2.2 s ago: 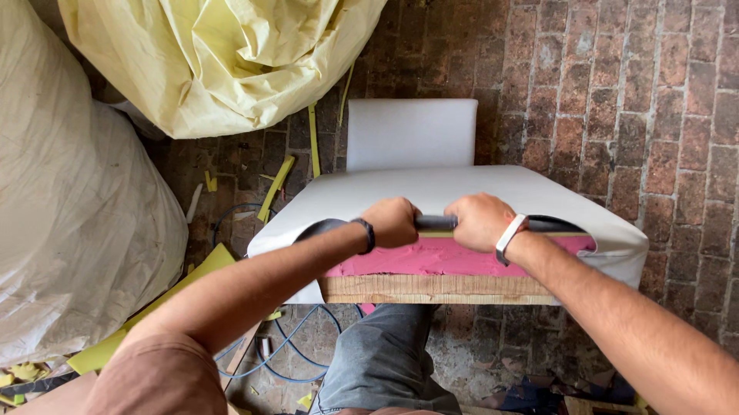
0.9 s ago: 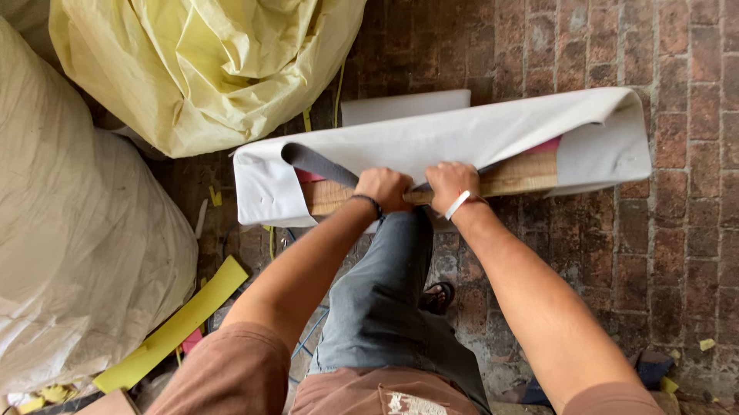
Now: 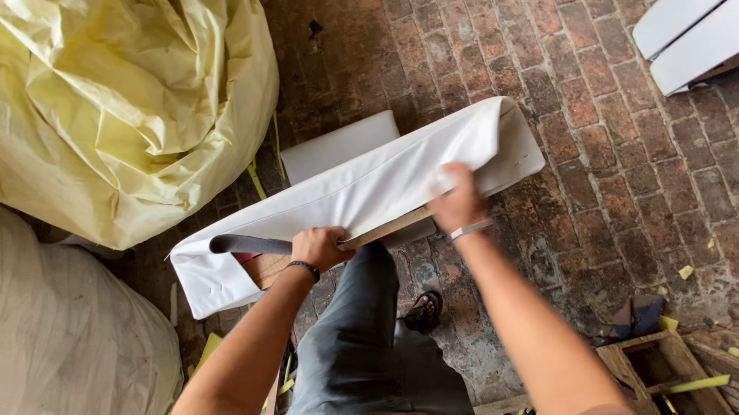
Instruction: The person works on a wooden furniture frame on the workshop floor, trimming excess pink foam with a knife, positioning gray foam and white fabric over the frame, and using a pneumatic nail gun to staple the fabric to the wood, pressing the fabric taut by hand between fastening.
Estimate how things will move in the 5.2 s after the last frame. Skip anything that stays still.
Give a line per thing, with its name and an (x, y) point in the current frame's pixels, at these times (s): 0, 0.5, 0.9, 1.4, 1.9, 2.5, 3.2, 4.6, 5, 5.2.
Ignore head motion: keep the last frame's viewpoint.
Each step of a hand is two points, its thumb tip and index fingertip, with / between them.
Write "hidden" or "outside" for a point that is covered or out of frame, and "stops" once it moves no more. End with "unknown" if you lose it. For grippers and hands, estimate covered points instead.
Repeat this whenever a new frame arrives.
wooden frame padded with pink foam and covered in white fabric: (364, 202) (336, 199) (343, 210) (359, 233) (381, 217) (417, 218) (419, 218) (437, 194) (429, 190) (422, 187)
left hand: (354, 252)/(343, 241) (306, 253)/(299, 233) (311, 262)/(301, 247) (460, 204)/(486, 174) (491, 241)/(505, 234) (525, 196)/(537, 195) (522, 214)/(509, 209) (510, 180)/(514, 177) (508, 167)/(493, 173) (503, 156)/(501, 152)
right hand: (436, 185)/(441, 172) (479, 184)/(508, 189) (487, 206)/(509, 212) (498, 228)/(515, 226) (496, 230)/(528, 220) (510, 222)/(501, 230) (512, 247)/(505, 263) (516, 231)/(502, 250) stops

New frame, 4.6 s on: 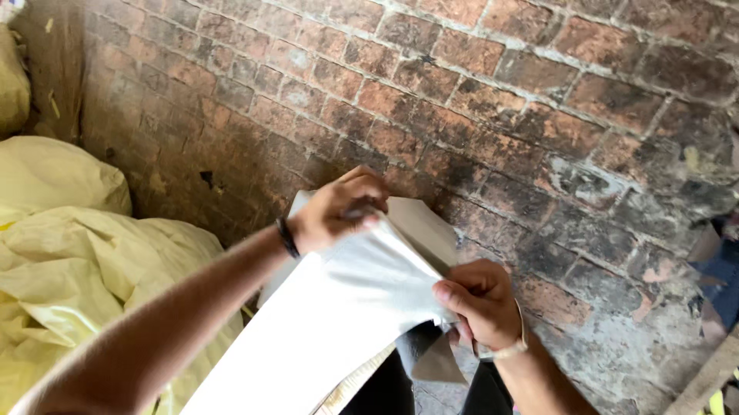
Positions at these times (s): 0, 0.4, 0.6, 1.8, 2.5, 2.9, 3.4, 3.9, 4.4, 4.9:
wooden frame padded with pink foam and covered in white fabric: (306, 346) (303, 340) (292, 344) (296, 349) (306, 382) (302, 398) (305, 399) (285, 394) (278, 399) (274, 405)
blue pneumatic staple gun: hidden hidden hidden outside (651, 402) (529, 284) (540, 286) (529, 305) (538, 304) (527, 311)
left hand: (391, 226)/(395, 213) (387, 199)/(383, 216) (371, 193)/(372, 184) (452, 255)/(433, 201) (488, 284)/(465, 224) (497, 285)/(442, 219) (503, 289)/(443, 221) (471, 306)/(399, 241) (458, 293)/(389, 236) (445, 291)/(382, 229)
right hand: (449, 285)/(462, 312) (457, 282)/(469, 311) (456, 283)/(464, 308) outside outside (550, 334)/(569, 325) (560, 337)/(579, 329) (539, 347)/(554, 338) (533, 344)/(543, 337) (525, 355)/(533, 345)

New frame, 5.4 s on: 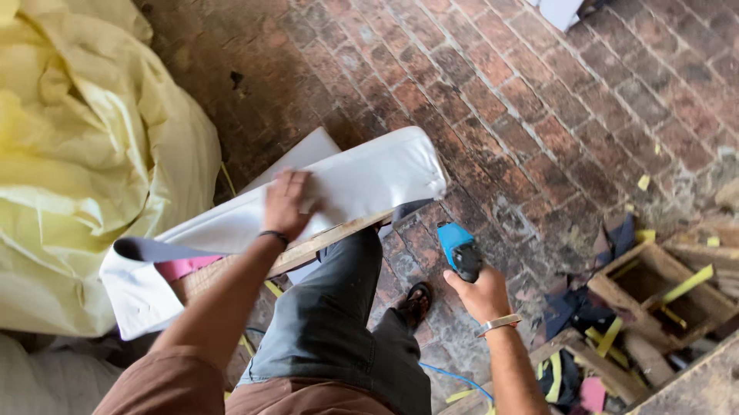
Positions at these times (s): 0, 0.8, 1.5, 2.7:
wooden frame padded with pink foam and covered in white fabric: (277, 225) (306, 231) (277, 201) (252, 210)
blue pneumatic staple gun: (460, 249) (324, 206) (329, 152) (281, 172)
left hand: (323, 206)/(302, 172) (249, 245)/(223, 218) (171, 270)/(147, 265) (180, 288)/(150, 271)
right hand: (446, 271)/(459, 270) (336, 268)/(316, 208) (357, 214)/(327, 147) (289, 198)/(280, 170)

